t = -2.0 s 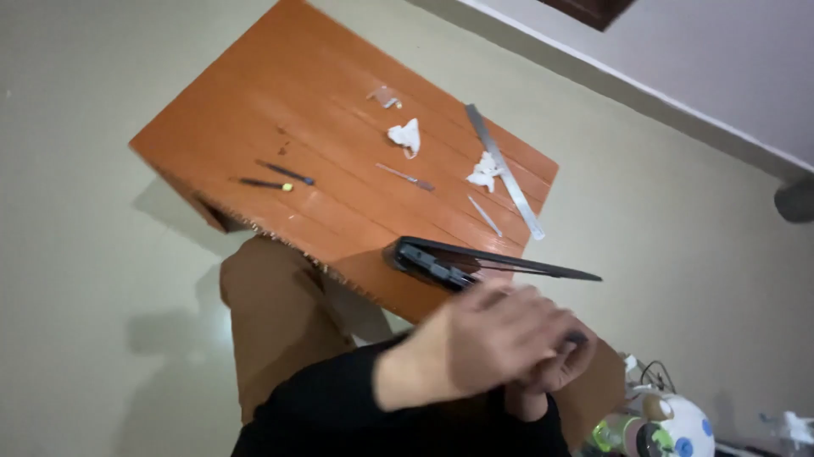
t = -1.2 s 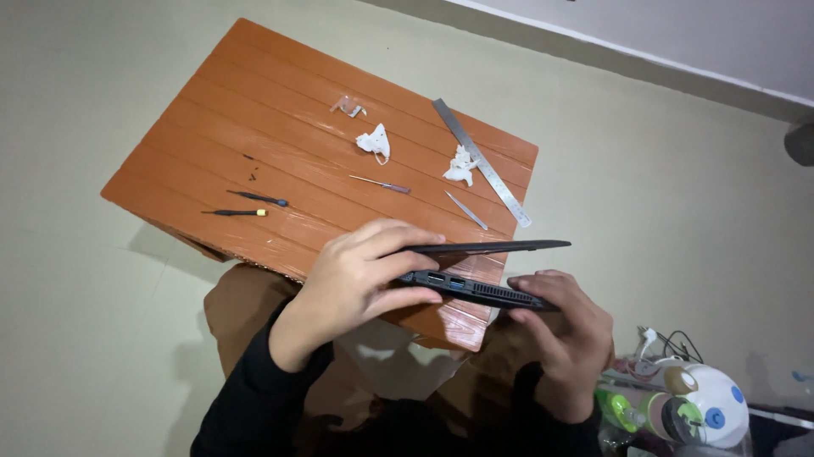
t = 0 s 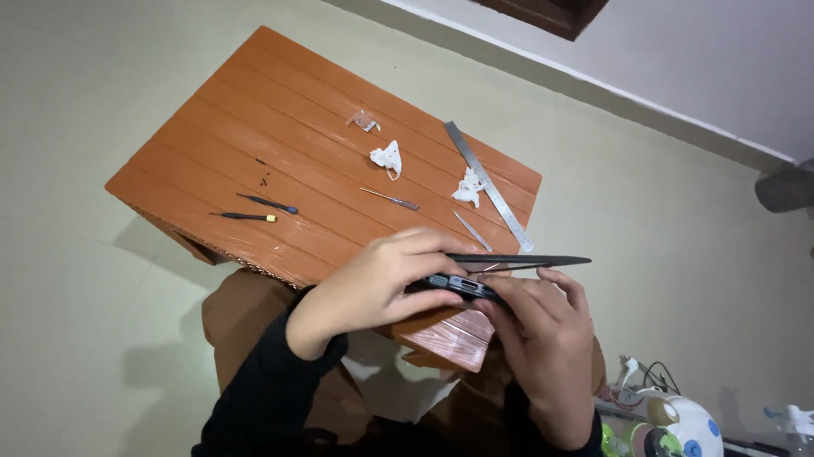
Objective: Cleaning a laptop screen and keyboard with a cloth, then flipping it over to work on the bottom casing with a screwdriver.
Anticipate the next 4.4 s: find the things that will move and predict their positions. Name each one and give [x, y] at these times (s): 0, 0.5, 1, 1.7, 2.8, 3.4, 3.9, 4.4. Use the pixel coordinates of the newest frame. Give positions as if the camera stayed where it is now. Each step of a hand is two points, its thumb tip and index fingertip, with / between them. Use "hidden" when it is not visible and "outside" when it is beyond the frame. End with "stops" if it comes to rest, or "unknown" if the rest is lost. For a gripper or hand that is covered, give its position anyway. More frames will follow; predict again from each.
black laptop: [483, 277] [477, 264] [472, 255] [468, 260] [481, 255] [501, 256] [514, 252] [456, 258]
left hand: [456, 303]/[458, 284] [457, 295]/[467, 265] [427, 274]/[433, 237] [429, 276]/[430, 244] [454, 278]/[452, 231] [489, 289]/[496, 240] [522, 283]/[513, 241] [552, 293]/[555, 258]
right hand: [479, 305]/[487, 278] [483, 297]/[491, 271] [450, 284]/[463, 252] [440, 278]/[454, 263] [473, 283]/[485, 256] [523, 295]/[530, 262] [524, 297]/[554, 247] [491, 306]/[508, 255]

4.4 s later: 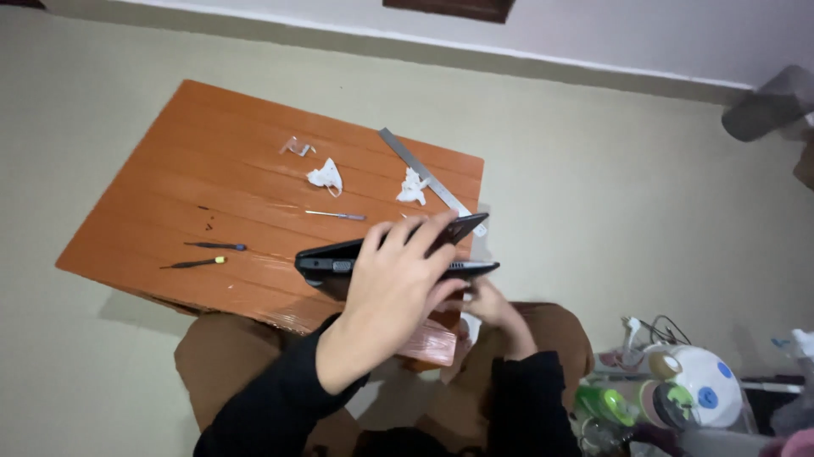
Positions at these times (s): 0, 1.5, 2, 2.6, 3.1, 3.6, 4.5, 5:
black laptop: [388, 263] [350, 278] [346, 271] [330, 270] [337, 273] [354, 280] [340, 268] [337, 272]
left hand: [457, 282]/[451, 247] [273, 325]/[264, 306] [305, 305]/[299, 274] [299, 299]/[300, 289] [322, 304]/[323, 284] [343, 308]/[339, 284] [429, 266]/[425, 265] [468, 264]/[462, 255]
right hand: [447, 299]/[454, 245] [458, 274]/[455, 264] [451, 269]/[455, 272] [354, 304]/[352, 286] [392, 301]/[398, 272] [451, 299]/[455, 283] [449, 299]/[446, 267] [446, 295]/[449, 287]

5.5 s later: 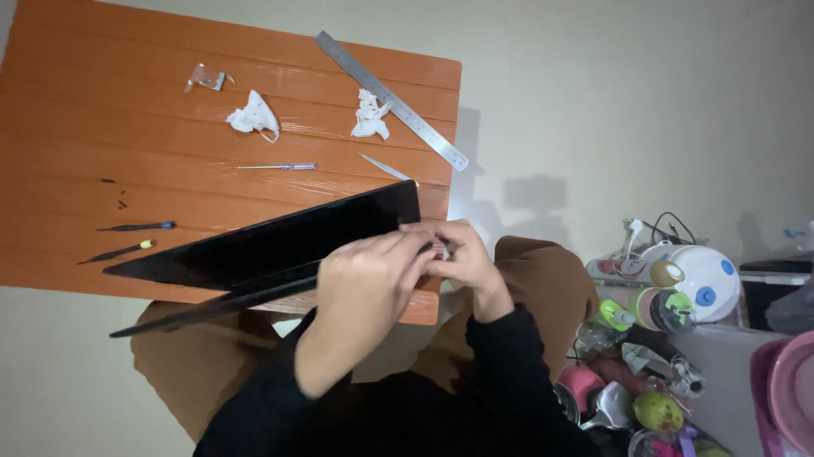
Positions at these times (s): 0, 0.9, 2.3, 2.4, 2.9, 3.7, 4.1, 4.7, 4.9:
black laptop: [280, 256] [330, 295] [309, 178] [317, 170] [341, 152] [308, 236] [318, 216] [331, 211] [331, 211]
crumpled white tissue: [253, 117] [253, 117] [253, 117] [253, 117] [253, 117] [253, 117] [253, 117] [207, 185] [231, 206]
left hand: [430, 251]/[427, 239] [246, 386]/[231, 362] [247, 248]/[230, 234] [233, 249]/[209, 231] [174, 251]/[191, 241] [252, 311]/[234, 303] [311, 295]/[257, 297] [172, 289]/[174, 279] [192, 278]/[189, 270]
right hand: [413, 264]/[409, 235] [342, 359]/[335, 332] [390, 141]/[362, 118] [396, 123]/[369, 103] [438, 100]/[403, 93] [191, 174]/[228, 175] [196, 167]/[213, 163] [219, 186]/[216, 183] [238, 217]/[230, 217]

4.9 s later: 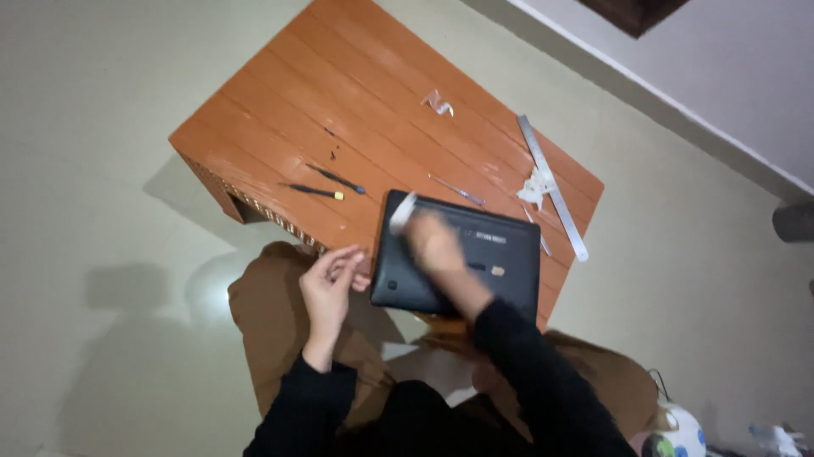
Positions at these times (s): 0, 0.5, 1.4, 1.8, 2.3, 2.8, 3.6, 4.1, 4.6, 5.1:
black laptop: [458, 258] [458, 258] [455, 256] [455, 250] [461, 256] [458, 258] [453, 250] [441, 248] [580, 293] [481, 298]
crumpled white tissue: [403, 213] [410, 255] [436, 281] [544, 261] [515, 234] [487, 207] [518, 182] [521, 190] stops
left hand: [356, 257]/[355, 249] [373, 262]/[371, 260] [374, 267]/[368, 252] [382, 272]/[373, 250] [384, 269]/[375, 249] [384, 270]/[374, 251] [385, 297]/[376, 289] [406, 284]/[404, 276] [576, 388]/[597, 360] [476, 357]/[492, 361]
right hand: [410, 226]/[400, 222] [419, 276]/[417, 269] [437, 298]/[437, 290] [527, 265]/[532, 266] [456, 203]/[458, 202] [491, 211]/[489, 211] [487, 188]/[489, 186] [451, 198]/[462, 197] [544, 212]/[526, 194] [587, 237]/[560, 212]

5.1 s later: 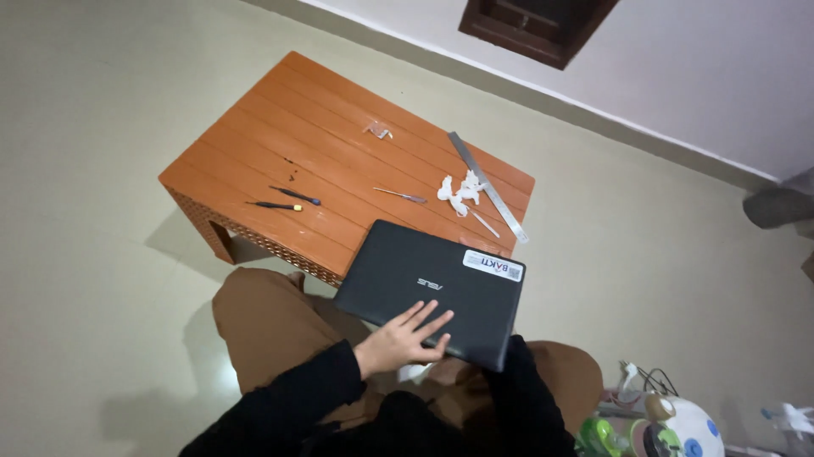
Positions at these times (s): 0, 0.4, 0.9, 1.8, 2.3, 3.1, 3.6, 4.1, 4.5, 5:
black laptop: [435, 289] [415, 270] [413, 265] [413, 263] [419, 267] [430, 233] stops
left hand: [435, 340]/[448, 339] [431, 319]/[436, 315] [418, 323]/[427, 313] [355, 305]/[327, 266] [356, 307]/[331, 275] [349, 311]/[330, 281] [427, 301]/[430, 260] [360, 202]/[350, 175] [373, 204]/[360, 178] [378, 204]/[366, 182]
right hand: [517, 225]/[495, 211] [540, 232]/[520, 217] [441, 327]/[441, 296] [442, 319]/[443, 303] [465, 302]/[464, 285] [507, 155]/[507, 149] [425, 272]/[411, 235] [565, 204]/[554, 196] [521, 186]/[517, 175] [525, 176]/[526, 168]

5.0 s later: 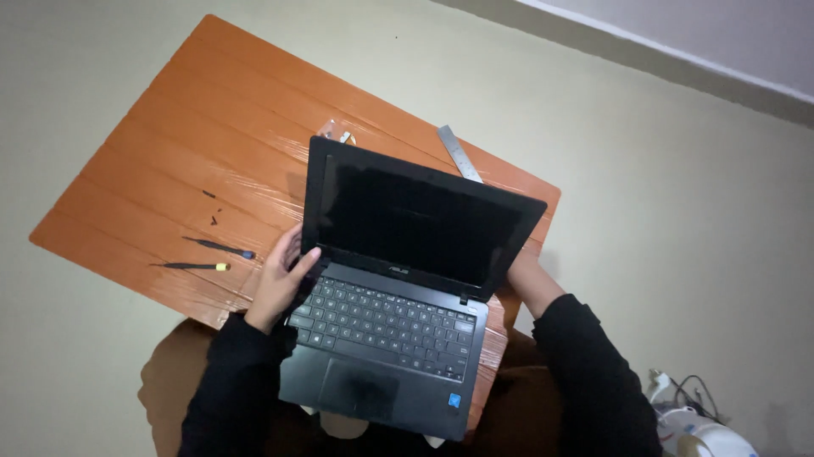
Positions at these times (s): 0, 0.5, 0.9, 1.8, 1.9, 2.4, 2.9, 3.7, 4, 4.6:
black laptop: [394, 279] [405, 279] [417, 273] [418, 273] [422, 275] [419, 275] [411, 278] [399, 296] [412, 282] [415, 272]
crumpled white tissue: hidden [472, 180] [377, 163] [436, 219] [367, 233] [488, 282] [327, 248] [339, 224] [395, 179] [381, 145]
left hand: [324, 253]/[309, 219] [318, 244]/[323, 223] [334, 248]/[334, 217] [336, 248]/[342, 220] [339, 247]/[345, 219] [331, 250]/[336, 219] [320, 248]/[330, 222] [287, 238]/[330, 233] [326, 247]/[338, 226] [336, 252]/[336, 222]
right hand: [528, 190]/[530, 180] [478, 185]/[481, 179] [352, 198]/[348, 193] [430, 209]/[424, 213] [379, 227]/[372, 227] [489, 288]/[483, 284] [335, 261]/[329, 259] [346, 235]/[338, 232] [397, 200]/[389, 193] [405, 170]/[395, 164]

